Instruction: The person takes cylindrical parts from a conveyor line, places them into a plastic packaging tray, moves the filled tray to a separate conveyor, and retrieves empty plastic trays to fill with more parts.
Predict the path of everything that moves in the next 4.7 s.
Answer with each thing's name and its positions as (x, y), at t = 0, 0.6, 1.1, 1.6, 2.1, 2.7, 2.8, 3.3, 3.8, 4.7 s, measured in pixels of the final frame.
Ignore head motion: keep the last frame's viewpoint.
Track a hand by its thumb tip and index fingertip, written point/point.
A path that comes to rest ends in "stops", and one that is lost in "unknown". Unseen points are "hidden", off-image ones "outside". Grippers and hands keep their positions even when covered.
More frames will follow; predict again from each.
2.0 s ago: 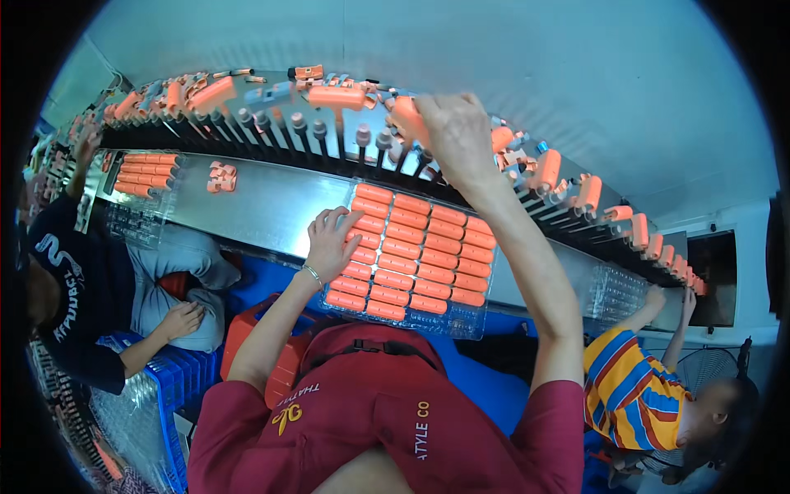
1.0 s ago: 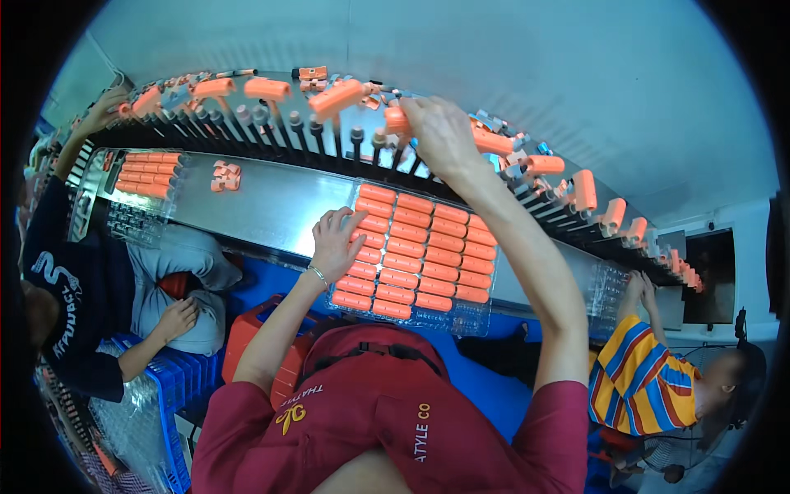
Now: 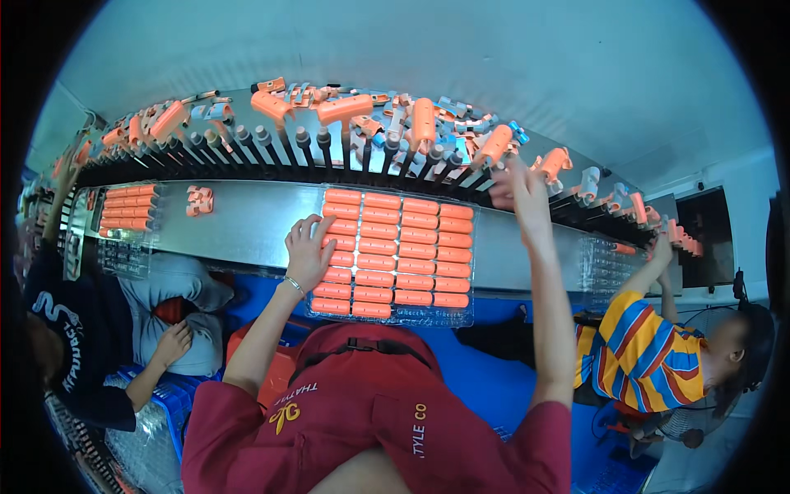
clear plastic tray of orange parts: (393, 256) (393, 256) (393, 256) (393, 256) (393, 256) (396, 256) (396, 259) (408, 271) (460, 347) outside
orange cylindrical part: (496, 144) (398, 126) (412, 314) (414, 313) (414, 313) (414, 313) (414, 313) hidden hidden hidden
orange cylindrical part: hidden hidden (583, 176) (583, 176) (464, 143) (451, 317) (449, 318) hidden hidden hidden
left hand: (333, 244)/(331, 219) (335, 242)/(335, 217) (334, 245)/(333, 218) (338, 242)/(336, 217) (337, 245)/(334, 218) (319, 236)/(312, 213) (315, 235)/(309, 213) (312, 241)/(312, 240) (412, 218)/(436, 204) (261, 457)/(275, 449)
right hand: (508, 161)/(496, 171) (417, 136)/(407, 111) (419, 326)/(415, 307) (550, 155)/(552, 148) (478, 147)/(466, 128) (463, 327)/(459, 310) (467, 326)/(464, 309) (451, 305)/(471, 302) (434, 411)/(452, 424) outside

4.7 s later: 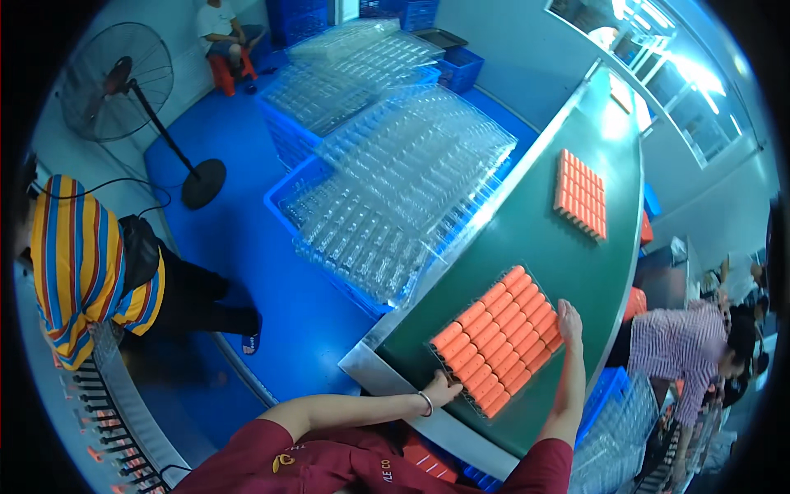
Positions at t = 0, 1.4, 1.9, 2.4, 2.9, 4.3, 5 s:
clear plastic tray of orange parts: (499, 341) (517, 319) (517, 319) (517, 319) (517, 319) hidden hidden
clear plastic tray: (413, 167) (357, 159) (344, 134) (227, 168) (195, 295) (123, 380) hidden
clear plastic tray: hidden (354, 166) (356, 149) (406, 125) (378, 222) (173, 356) (125, 393)
left hand: (460, 386)/(447, 377) (362, 185)/(368, 185) (345, 165)/(346, 167) (130, 230)/(128, 221) (141, 339)/(138, 322) (147, 427)/(137, 433) (187, 426)/(186, 440)
right hand: (561, 302)/(560, 301) (423, 175)/(432, 192) (436, 150)/(434, 169) (501, 162)/(490, 161) (452, 240)/(447, 239) (152, 308)/(156, 292) (93, 363)/(99, 355)

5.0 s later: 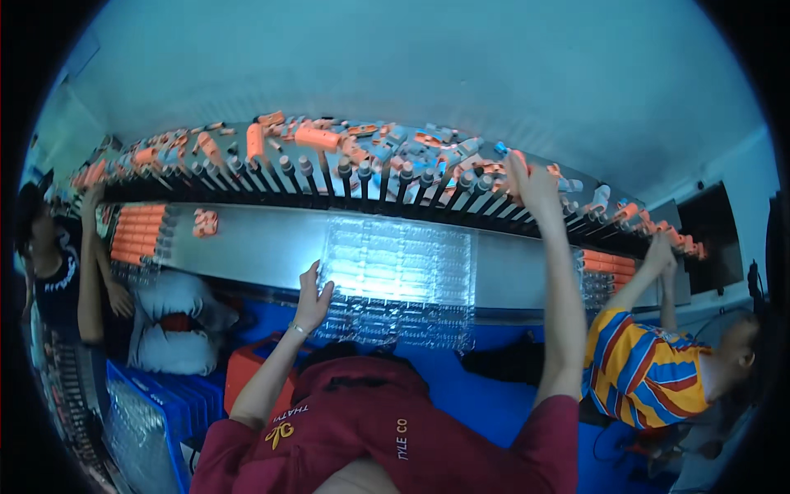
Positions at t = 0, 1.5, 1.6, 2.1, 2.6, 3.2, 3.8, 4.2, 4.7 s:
clear plastic tray: (397, 280) (554, 287) stops
orange cylindrical part: (518, 164) (596, 277) stops
orange cylindrical part: hidden (576, 190) (572, 190) (546, 257) (603, 267) stops
orange cylindrical part: hidden hidden hidden hidden (645, 220) (645, 220) (611, 244) (591, 257) (591, 257)
orange cylindrical part: hidden hidden hidden hidden hidden hidden hidden (665, 228) (641, 215)
left hand: (331, 285)/(317, 261) (442, 276)/(442, 255) (453, 276)/(452, 256) (461, 271)/(459, 253) (477, 271)/(475, 254) (519, 278)/(517, 263) (536, 277)/(534, 263) stops
right hand: (514, 161)/(518, 181) (589, 201)/(598, 198) (592, 206)/(596, 198) (565, 263)/(565, 251) (575, 276)/(580, 262) (645, 224)/(647, 206) (622, 252)/(626, 241) (632, 258)/(632, 249) (647, 225)/(644, 214)

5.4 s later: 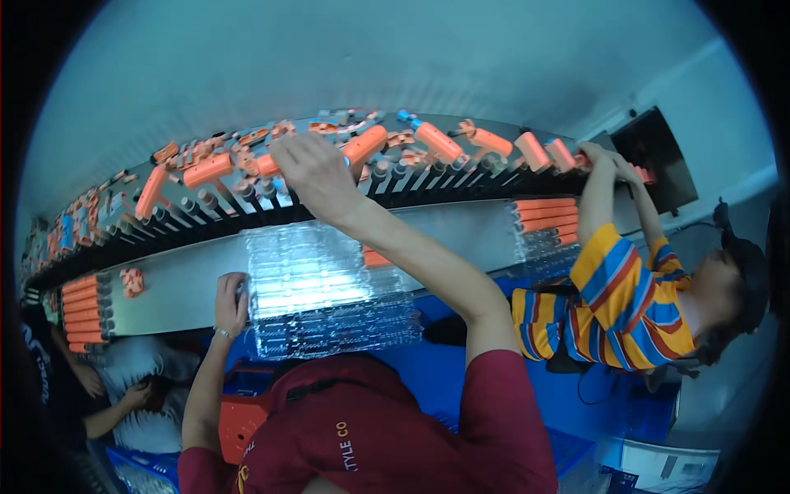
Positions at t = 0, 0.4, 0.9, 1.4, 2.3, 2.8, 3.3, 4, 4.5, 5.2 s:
orange cylindrical part: (264, 164) (396, 268) stops
orange cylindrical part: hidden (500, 152) (500, 152) (343, 151) (394, 285) stops
orange cylindrical part: hidden hidden hidden hidden (572, 163) (572, 163) (512, 154) (406, 223) (373, 223) (373, 223)
orange cylindrical part: hidden hidden hidden hidden hidden hidden hidden (490, 156) (490, 156) (425, 198)
left hand: (245, 293)/(244, 275) (249, 293)/(245, 274) (247, 293)/(244, 275) (247, 294)/(244, 276) (245, 295)/(245, 277) (260, 296)/(260, 279) (283, 291)/(281, 274) (294, 288)/(289, 270) (399, 199)/(430, 179) (370, 206)/(389, 181)
right hand: (298, 166)/(285, 146) (401, 275)/(396, 258) (499, 169)/(494, 161) (382, 158)/(369, 137) (595, 249)/(588, 247) (564, 226)/(562, 217) (473, 161)/(477, 149) (395, 238)/(385, 220) (426, 250)/(423, 231) (456, 244)/(459, 223)

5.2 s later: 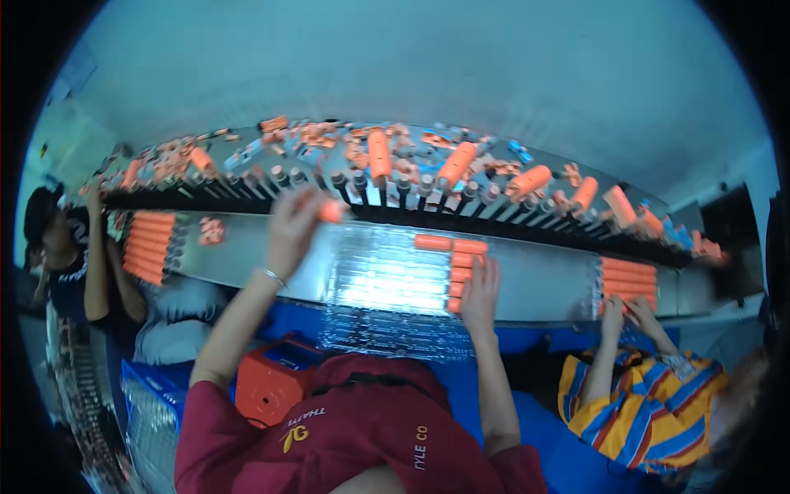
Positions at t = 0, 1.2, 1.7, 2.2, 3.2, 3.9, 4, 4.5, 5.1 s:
orange cylindrical part: (328, 211) (523, 240) stops
orange cylindrical part: hidden (460, 215) (508, 242) (490, 237) stops
orange cylindrical part: hidden (605, 190) (605, 190) (602, 178) (495, 252) stops
orange cylindrical part: hidden hidden hidden hidden (635, 188) (575, 271) (572, 271) (580, 271) (580, 271)
orange cylindrical part: hidden hidden hidden hidden hidden (751, 242) (751, 242) (751, 242) (733, 230)
left hand: (320, 213)/(329, 191) (450, 217)/(473, 198) (514, 264)/(540, 243) (547, 182)/(571, 159) (687, 222)/(673, 210) (633, 280)/(645, 262) (628, 287)/(640, 264) (707, 229)/(720, 221) (693, 217)/(695, 204)
right hand: (467, 282)/(475, 258) (541, 280)/(546, 258) (571, 276)/(574, 256) (600, 276)/(603, 258) (642, 277)/(645, 261) (664, 276)/(666, 262) (665, 276)/(667, 262) (672, 277)/(675, 262) (680, 276)/(682, 262)

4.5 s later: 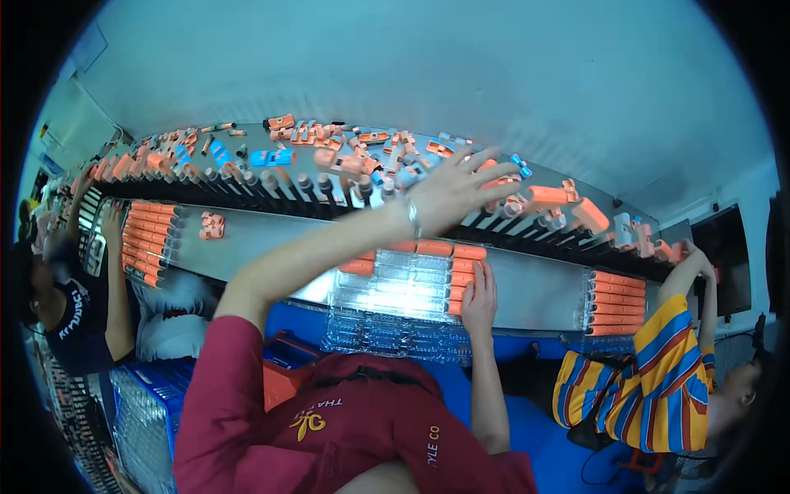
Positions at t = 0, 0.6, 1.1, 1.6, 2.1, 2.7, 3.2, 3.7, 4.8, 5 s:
orange cylindrical part: (497, 174) (486, 183) (463, 289) (418, 283) stops
orange cylindrical part: (590, 216) (590, 216) (590, 216) (539, 190) (500, 171) (513, 308) (524, 308) stops
orange cylindrical part: hidden hidden hidden (654, 233) (654, 233) (654, 233) (639, 219) (640, 210) (688, 279) (692, 287)
left hand: (472, 200)/(510, 183) (437, 185)/(448, 164) (432, 296)/(444, 271) (510, 200)/(530, 180) (504, 186)/(506, 161) (541, 318)/(560, 296) (608, 222)/(616, 198) (614, 212)/(614, 190) (682, 291)/(693, 276) (704, 245)/(712, 234)
right hand: (472, 286)/(478, 265) (506, 288)/(511, 268) (533, 287)/(538, 269) (559, 290)/(562, 272) (580, 290)/(583, 273) (605, 290)/(608, 274) (622, 291)/(625, 276) (641, 291)/(644, 277) (671, 294)/(674, 282) (674, 295)/(676, 283)

